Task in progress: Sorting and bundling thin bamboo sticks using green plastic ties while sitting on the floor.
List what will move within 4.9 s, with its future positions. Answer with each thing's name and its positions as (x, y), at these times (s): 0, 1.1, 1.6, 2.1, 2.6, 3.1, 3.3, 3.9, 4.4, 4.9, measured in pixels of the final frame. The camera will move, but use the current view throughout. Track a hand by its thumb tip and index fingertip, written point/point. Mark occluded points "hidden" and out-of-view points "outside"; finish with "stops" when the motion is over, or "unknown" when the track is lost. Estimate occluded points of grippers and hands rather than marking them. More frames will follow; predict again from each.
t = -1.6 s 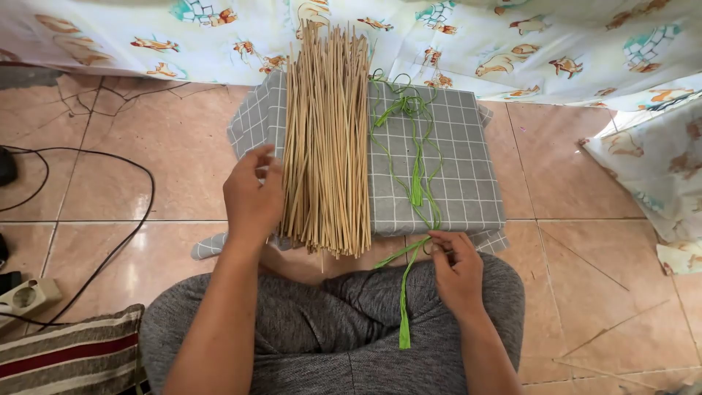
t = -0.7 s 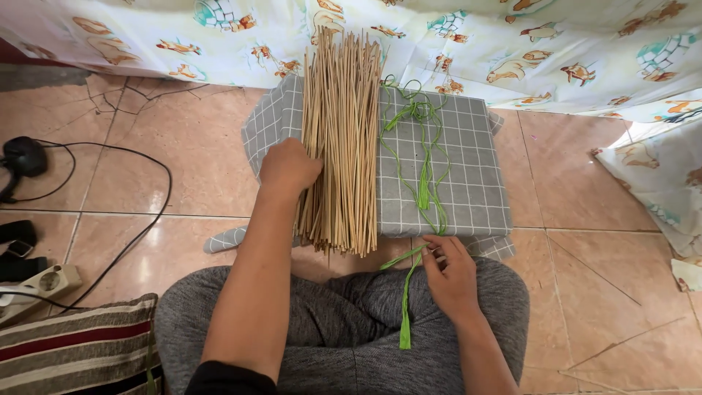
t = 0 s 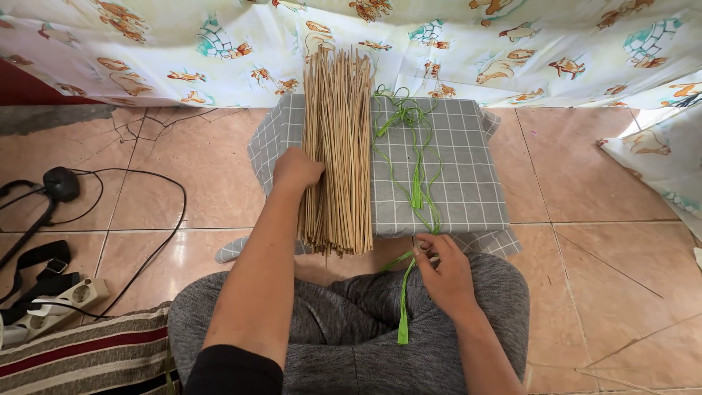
bundle of thin bamboo sticks: hidden (305, 148) (302, 142) (295, 148) (296, 136) (435, 122) (505, 121) (460, 110) (476, 112) (469, 107)
left hand: (312, 167)/(308, 171) (319, 160)/(307, 158) (301, 168)/(291, 158) (305, 163)/(297, 164) (311, 162)/(311, 157) (395, 232)/(399, 199) (424, 218)/(423, 205) (409, 182)/(407, 196) (418, 180)/(415, 187) (419, 184)/(409, 189)
right hand: (417, 247)/(417, 238) (413, 249)/(414, 239) (410, 248)/(413, 239) (411, 249)/(414, 239) (409, 247)/(412, 237) (375, 220)/(423, 122) (399, 160)/(412, 120) (388, 152)/(407, 127) (399, 148)/(412, 123) (391, 146)/(409, 119)

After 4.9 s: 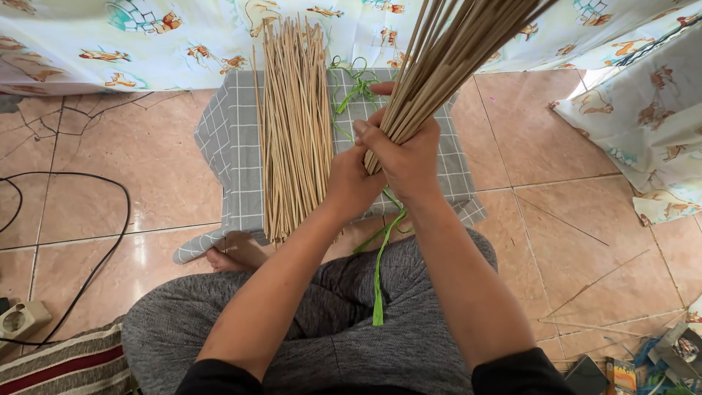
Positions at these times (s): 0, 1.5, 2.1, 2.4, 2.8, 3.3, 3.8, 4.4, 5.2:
bundle of thin bamboo sticks: (437, 75) (453, 83) (504, 103) (506, 115) (506, 112) (508, 115) (510, 86) (499, 91) (477, 83)
left hand: (389, 163)/(379, 169) (401, 200)/(393, 212) (302, 191)/(305, 180) (269, 167)/(259, 168) (267, 167)/(263, 172) (239, 161)/(243, 159) (288, 131)/(319, 137) (359, 139)/(380, 133) (363, 196)/(349, 110)
right hand: (356, 123)/(374, 91) (407, 103)/(427, 52) (402, 181)/(405, 169) (401, 196)/(404, 187) (400, 197)/(402, 187) (403, 194)/(406, 185) (405, 137)/(402, 132) (380, 133)/(369, 138) (378, 125)/(370, 150)

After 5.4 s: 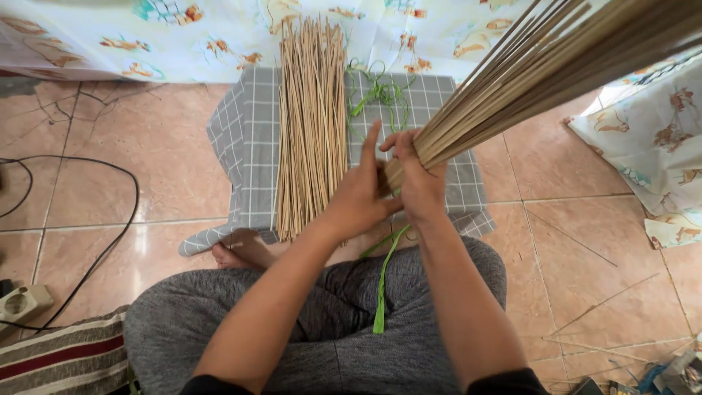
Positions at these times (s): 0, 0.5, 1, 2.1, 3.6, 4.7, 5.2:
bundle of thin bamboo sticks: (510, 93) (514, 91) (477, 91) (494, 97) (510, 99) (506, 91) (481, 81)
left hand: (412, 198)/(380, 123) (406, 187)/(405, 162) (406, 175)/(402, 161) (277, 166)/(281, 166) (318, 175)/(325, 171) (385, 158)/(399, 137) (390, 202)/(394, 156)
right hand: (404, 129)/(397, 150) (421, 120)/(436, 95) (388, 128)/(411, 102) (391, 136)/(397, 131) (398, 135)/(405, 131) (417, 134)/(394, 117) (390, 125)/(391, 127)

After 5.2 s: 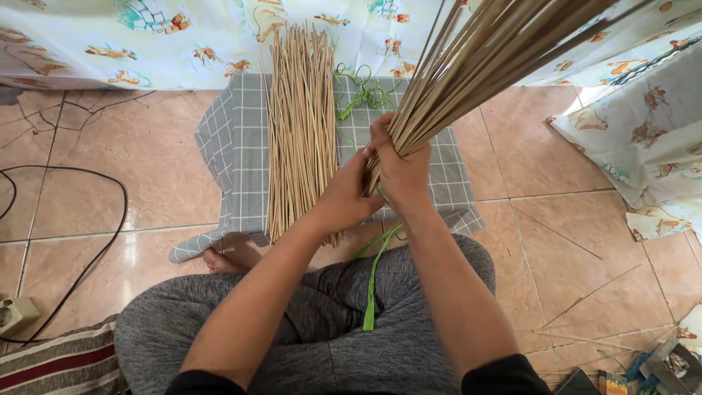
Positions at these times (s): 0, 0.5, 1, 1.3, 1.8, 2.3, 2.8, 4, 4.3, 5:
bundle of thin bamboo sticks: (461, 77) (450, 84) (453, 86) (453, 85) (441, 83) (447, 89) (426, 89) (485, 100) (480, 95) (482, 95)
left hand: (378, 199)/(381, 154) (392, 181)/(388, 156) (391, 172)/(387, 153) (386, 169)/(385, 161) (385, 168)/(383, 173) (406, 184)/(406, 171) (388, 199)/(390, 201) (298, 165)/(283, 167) (292, 163)/(290, 176) (278, 159)/(282, 159)
right hand: (374, 122)/(375, 124) (378, 124)/(395, 78) (363, 129)/(399, 82) (365, 126)/(386, 95) (356, 127)/(365, 119) (386, 105)/(395, 88) (368, 117)/(381, 87) (386, 141)/(387, 135) (380, 146)/(380, 140) (378, 150)/(378, 140)

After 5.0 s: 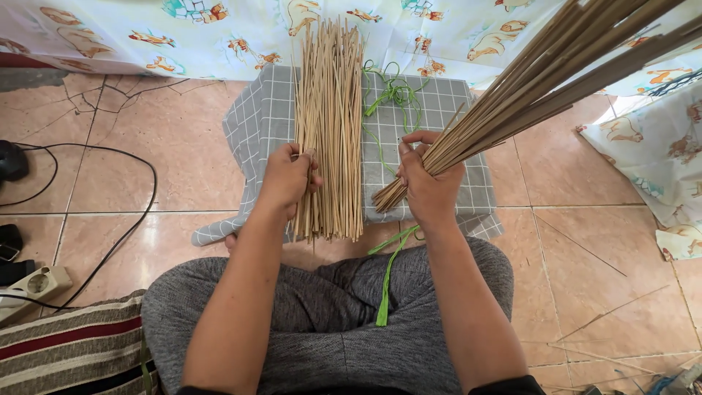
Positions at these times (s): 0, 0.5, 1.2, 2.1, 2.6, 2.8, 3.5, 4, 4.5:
bundle of thin bamboo sticks: (516, 101) (506, 102) (506, 101) (489, 94) (482, 97) (492, 100) (482, 99) (491, 103) (497, 100)
left hand: (307, 152)/(310, 152) (314, 136)/(342, 140) (373, 123)/(395, 136) (393, 161)/(412, 147) (414, 191)/(414, 157) (429, 191)/(412, 157) (412, 186)/(405, 169) (406, 181)/(398, 180) (416, 183)/(410, 175)
right hand: (406, 148)/(408, 139) (404, 143)/(406, 136) (407, 138)/(408, 134) (396, 144)/(402, 117) (402, 136)/(405, 128) (413, 136)/(417, 132) (396, 143)/(419, 118) (391, 145)/(411, 121) (403, 138)/(409, 131)

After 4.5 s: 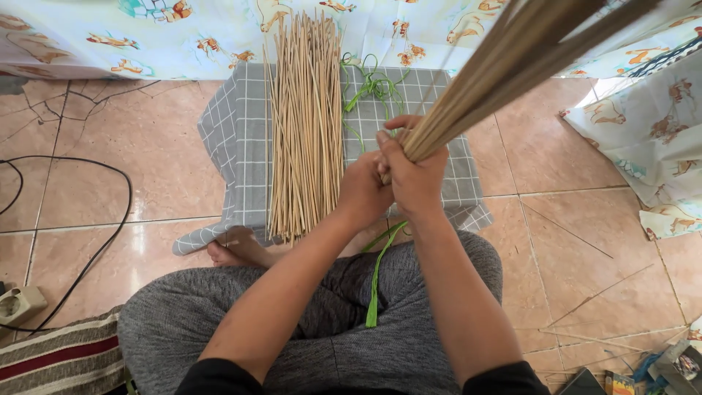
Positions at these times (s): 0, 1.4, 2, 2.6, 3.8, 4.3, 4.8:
bundle of thin bamboo sticks: (477, 88) (320, 95) (224, 98) (219, 119) (226, 200) (225, 215) (219, 211)
left hand: (399, 177)/(393, 169) (359, 143)/(354, 178) (320, 164)/(331, 211) (335, 177)/(340, 142) (327, 183)/(328, 183) (327, 176)/(319, 189) (314, 170)/(309, 186)
right hand: (382, 132)/(388, 124) (422, 161)/(445, 122) (343, 215)/(346, 181) (343, 238)/(364, 155) (434, 216)/(429, 193) (393, 230)/(388, 232) (402, 236)/(401, 242)

